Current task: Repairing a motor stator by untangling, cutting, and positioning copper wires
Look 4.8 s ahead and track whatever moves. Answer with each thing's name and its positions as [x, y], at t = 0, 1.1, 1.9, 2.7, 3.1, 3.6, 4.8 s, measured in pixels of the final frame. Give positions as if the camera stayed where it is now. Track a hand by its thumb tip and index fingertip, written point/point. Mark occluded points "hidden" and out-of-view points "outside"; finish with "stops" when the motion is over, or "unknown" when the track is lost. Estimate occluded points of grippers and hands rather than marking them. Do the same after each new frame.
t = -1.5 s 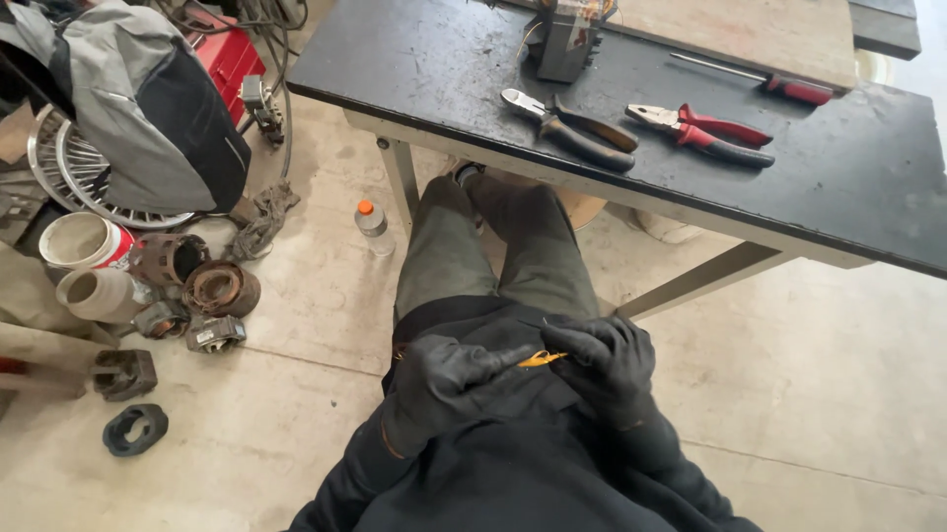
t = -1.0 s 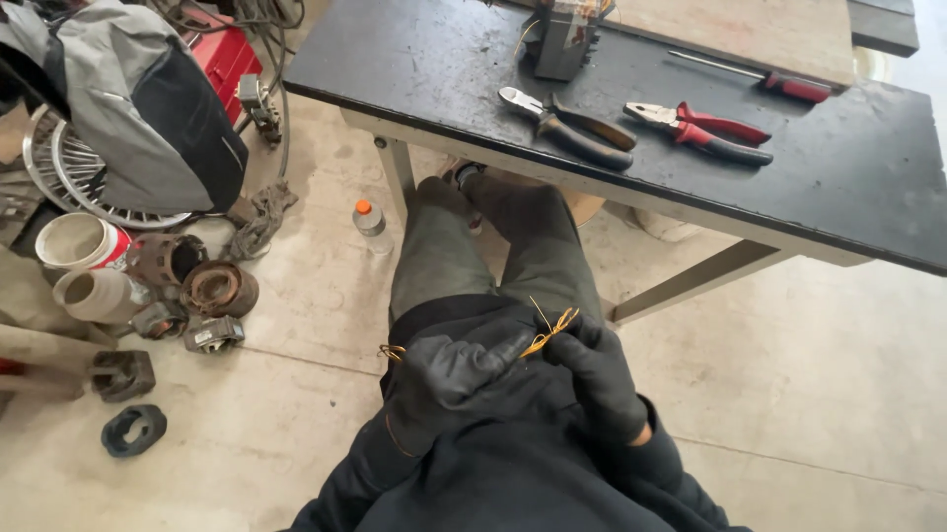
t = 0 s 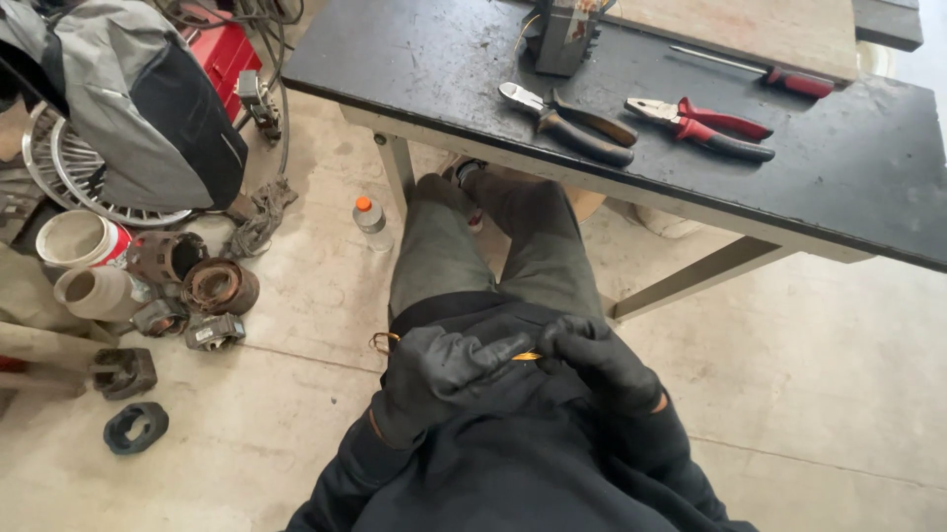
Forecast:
twisted copper wire bundle: [522, 356] [525, 345] [531, 347] [525, 349] [526, 349] [535, 358] [556, 392]
left hand: [499, 362]/[517, 388] [509, 367]/[525, 393] [510, 370]/[523, 397] [504, 372]/[514, 399] [501, 375]/[511, 403] [504, 381]/[512, 409] [507, 366]/[520, 347]
right hand: [556, 335]/[542, 345] [539, 332]/[550, 329] [559, 333]/[546, 329] [560, 353]/[542, 341] [557, 355]/[538, 337] [551, 355]/[543, 346] [550, 384]/[536, 383]

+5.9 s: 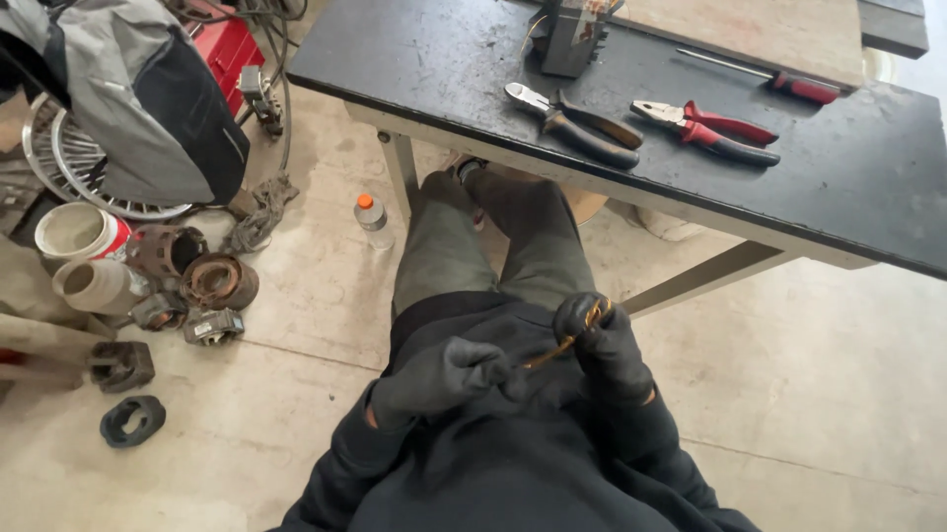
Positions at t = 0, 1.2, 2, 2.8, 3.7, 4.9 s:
twisted copper wire bundle: [542, 359] [544, 356] [550, 360] [544, 323] [497, 328] [497, 321]
left hand: [496, 368]/[499, 385] [454, 365]/[444, 381] [518, 377]/[490, 395] [481, 346]/[490, 338] [437, 328]/[430, 312] [436, 297]/[437, 303]
right hand: [570, 324]/[568, 331] [578, 326]/[571, 331] [580, 333]/[575, 334] [634, 297]/[620, 300] [576, 355]/[581, 352] [573, 347]/[566, 321]

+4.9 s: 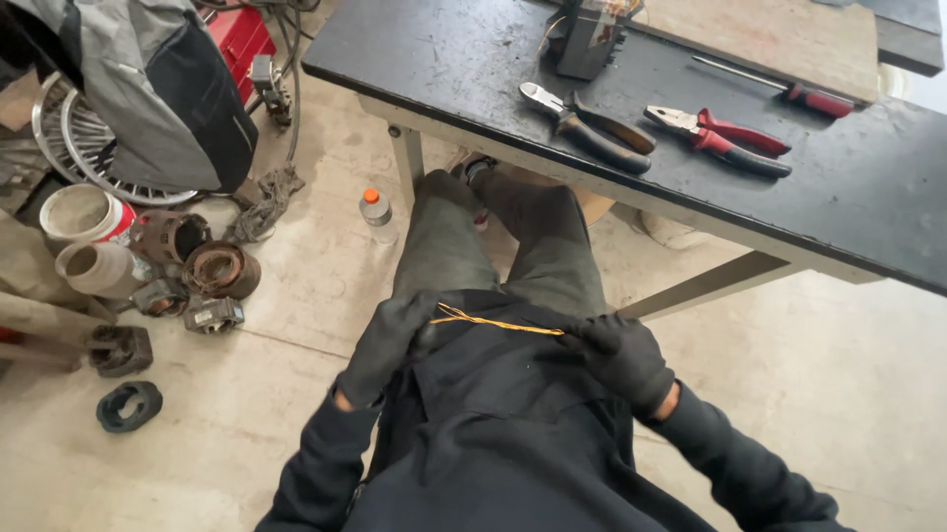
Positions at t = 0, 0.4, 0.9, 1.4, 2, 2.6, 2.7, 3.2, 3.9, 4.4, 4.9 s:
twisted copper wire bundle: [500, 324] [501, 333] [495, 320] [509, 319] [506, 326] [504, 315] [506, 324] [505, 330] [507, 331] [508, 328] [469, 283]
left hand: [440, 298]/[441, 304] [438, 332]/[447, 297] [429, 303]/[420, 331] [469, 316]/[471, 288] [452, 309]/[447, 304] [457, 322]/[459, 279] [457, 324]/[460, 275] [448, 311]/[425, 328] [458, 336]/[467, 300] [444, 312]/[434, 337] [501, 326]/[492, 296]
right hand: [575, 352]/[569, 326] [581, 360]/[575, 362] [570, 342]/[576, 319] [578, 357]/[575, 354] [581, 354]/[578, 348] [587, 350]/[581, 335] [585, 358]/[578, 354] [592, 347]/[584, 328] [588, 353]/[582, 353] [593, 333]/[591, 316] [530, 340]/[529, 322]

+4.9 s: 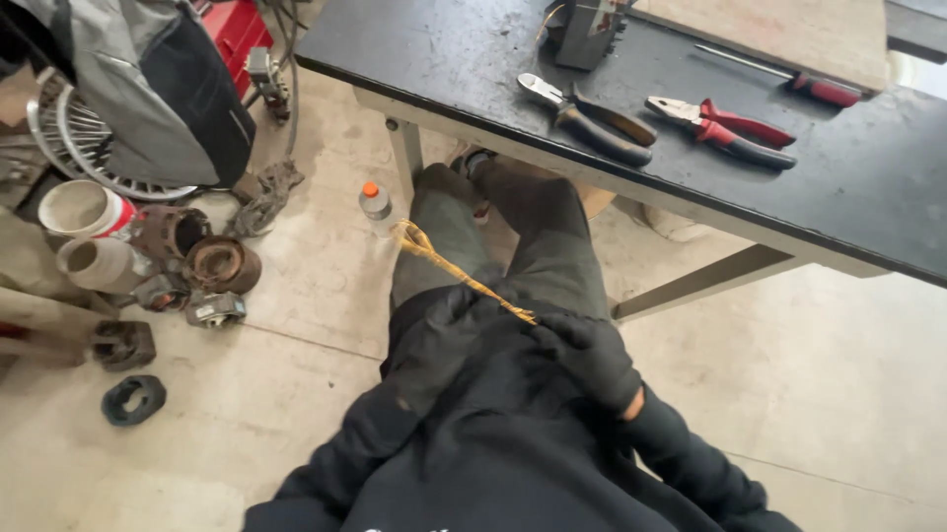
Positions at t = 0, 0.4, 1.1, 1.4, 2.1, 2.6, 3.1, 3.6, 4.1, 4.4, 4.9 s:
twisted copper wire bundle: [468, 279] [445, 291] [430, 284] [440, 274] [447, 253] [439, 257] [439, 266] [447, 252] [447, 248] [450, 247] [468, 241]
left hand: [500, 322]/[492, 293] [477, 297]/[495, 300] [516, 307]/[512, 308] [525, 320]/[524, 313] [510, 309]/[514, 300] [507, 305]/[510, 295] [509, 309]/[509, 298] [501, 311]/[502, 299] [500, 307]/[497, 299] [503, 303]/[499, 296] [505, 308]/[508, 308]
right hand: [531, 335]/[529, 317] [527, 319]/[520, 296] [514, 335]/[510, 316] [518, 332]/[517, 352] [517, 335]/[513, 340] [500, 346]/[502, 321] [532, 336]/[541, 364] [508, 341]/[507, 343] [509, 329]/[504, 342] [506, 333]/[504, 310] [512, 330]/[510, 365]

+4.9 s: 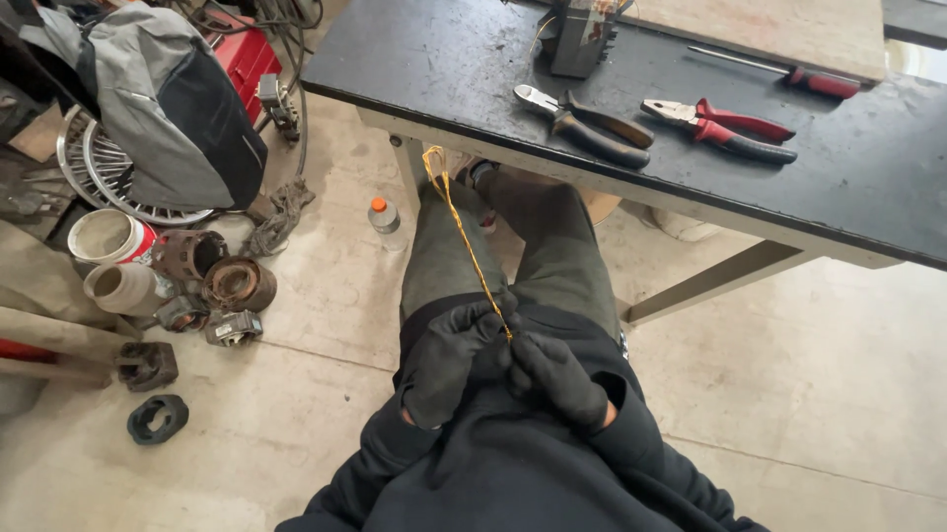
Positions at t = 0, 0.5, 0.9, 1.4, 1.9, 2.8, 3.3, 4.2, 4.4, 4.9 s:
twisted copper wire bundle: [471, 251] [454, 249] [445, 270] [450, 259] [424, 300] [424, 334] [438, 297] [486, 327] [495, 326] [502, 320]
left hand: [509, 315]/[511, 315] [507, 313]/[508, 319] [492, 306]/[496, 313] [478, 294]/[485, 305] [374, 274]/[376, 261] [325, 294]/[338, 312] [366, 271]/[383, 272] [449, 311]/[443, 307] [494, 336]/[482, 318] [502, 327]/[488, 319]
right hand: [516, 337]/[516, 372] [519, 333]/[517, 356] [520, 338]/[517, 366] [512, 338]/[517, 366] [513, 340]/[510, 362] [521, 332]/[508, 347] [530, 319]/[523, 343] [526, 331]/[514, 303] [495, 336]/[491, 317] [503, 323]/[510, 320]

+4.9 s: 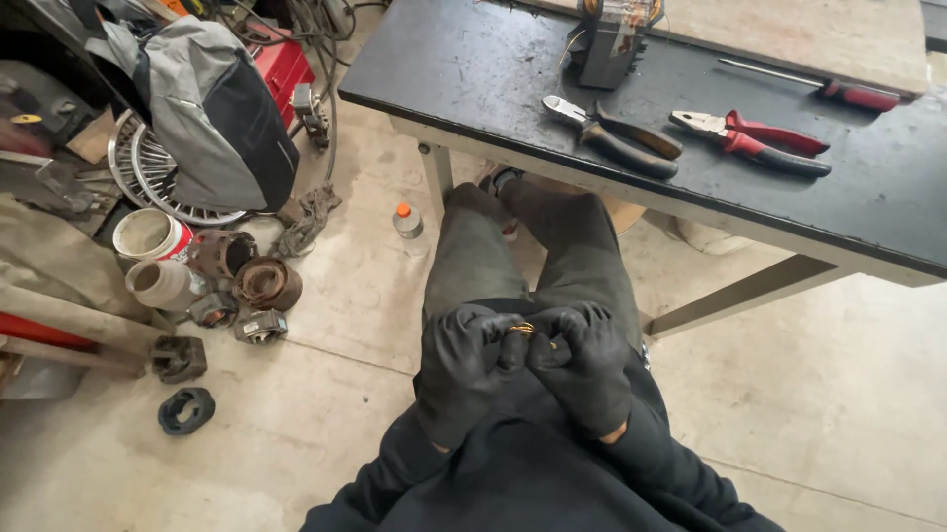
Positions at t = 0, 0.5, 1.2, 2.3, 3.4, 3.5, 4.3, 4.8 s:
twisted copper wire bundle: [527, 328] [511, 312] [503, 310] [595, 295] [571, 325] stops
left hand: [527, 335]/[513, 326] [497, 309]/[497, 315] [494, 304]/[495, 322] [508, 344]/[499, 358] [518, 333]/[506, 320] [519, 332]/[504, 312] [522, 328]/[516, 327] [517, 329]/[517, 331]
right hand: [527, 331]/[534, 329] [514, 336]/[517, 317] [504, 336]/[502, 341] [517, 336]/[520, 332] [535, 336]/[528, 323] [530, 332]/[522, 320] [525, 327]/[520, 314] [527, 330]/[518, 310]

